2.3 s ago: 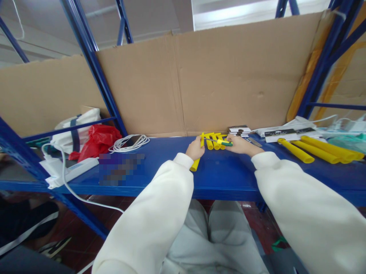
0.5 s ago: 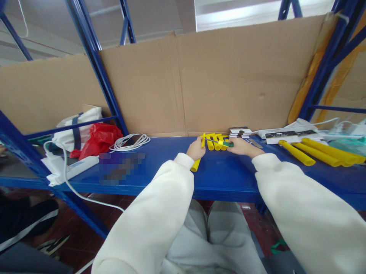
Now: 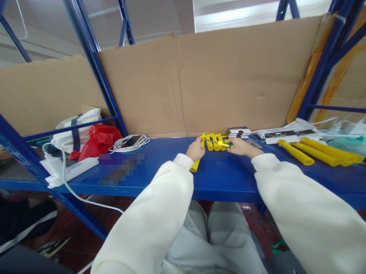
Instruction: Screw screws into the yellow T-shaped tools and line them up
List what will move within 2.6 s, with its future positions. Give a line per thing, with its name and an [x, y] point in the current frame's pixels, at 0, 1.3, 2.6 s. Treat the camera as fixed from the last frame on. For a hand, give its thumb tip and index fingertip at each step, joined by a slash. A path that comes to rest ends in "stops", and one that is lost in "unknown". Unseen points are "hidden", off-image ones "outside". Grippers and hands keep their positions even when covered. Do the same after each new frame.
green and yellow screwdriver: [224, 144] [224, 151] [235, 152]
left hand: [203, 148]/[204, 141] [200, 147]/[201, 140] [197, 145]/[197, 136]
right hand: [227, 148]/[225, 147] [231, 155]/[227, 154] [205, 151]/[203, 153]

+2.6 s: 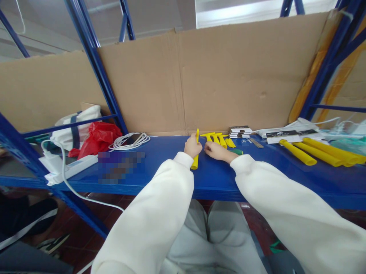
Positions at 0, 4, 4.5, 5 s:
yellow T-shaped tool: [196, 151] [208, 141] stops
left hand: [198, 143]/[198, 135] [202, 145]/[214, 138] [202, 145]/[214, 138] [203, 147]/[215, 141]
right hand: [206, 150]/[204, 152] [251, 140]/[249, 141] [248, 140]/[244, 143] [249, 140]/[243, 140]

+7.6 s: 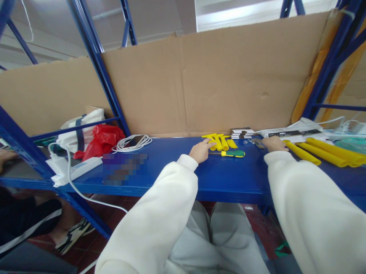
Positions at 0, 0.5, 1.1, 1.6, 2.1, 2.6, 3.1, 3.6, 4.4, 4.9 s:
yellow T-shaped tool: [232, 143] [232, 143] [226, 141] [222, 144] [225, 136] [233, 142] [231, 143] [231, 142] [230, 142] [218, 140]
left hand: [205, 149]/[216, 144] [205, 149]/[216, 145] [207, 150]/[215, 146] [210, 150]/[220, 147] [209, 150]/[221, 143] [209, 150]/[219, 144] [209, 150]/[219, 144] [209, 150]/[219, 143] [209, 150]/[219, 141] [208, 148]/[216, 137]

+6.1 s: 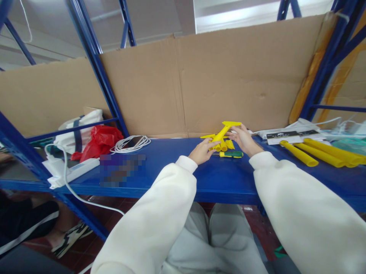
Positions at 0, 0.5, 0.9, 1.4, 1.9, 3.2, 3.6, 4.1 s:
yellow T-shaped tool: [222, 132] [213, 130] [204, 136] [204, 141] stops
left hand: [214, 150]/[221, 143] [212, 148]/[218, 142] [207, 147]/[210, 142] [207, 150]/[208, 145] [208, 148]/[210, 143] [209, 150]/[214, 146] [208, 148]/[213, 145] [208, 149]/[212, 148]
right hand: [228, 126]/[230, 122] [217, 134]/[216, 131] [224, 142]/[218, 140] [224, 146]/[219, 147] [224, 146]/[219, 148] [221, 149]/[217, 147] stops

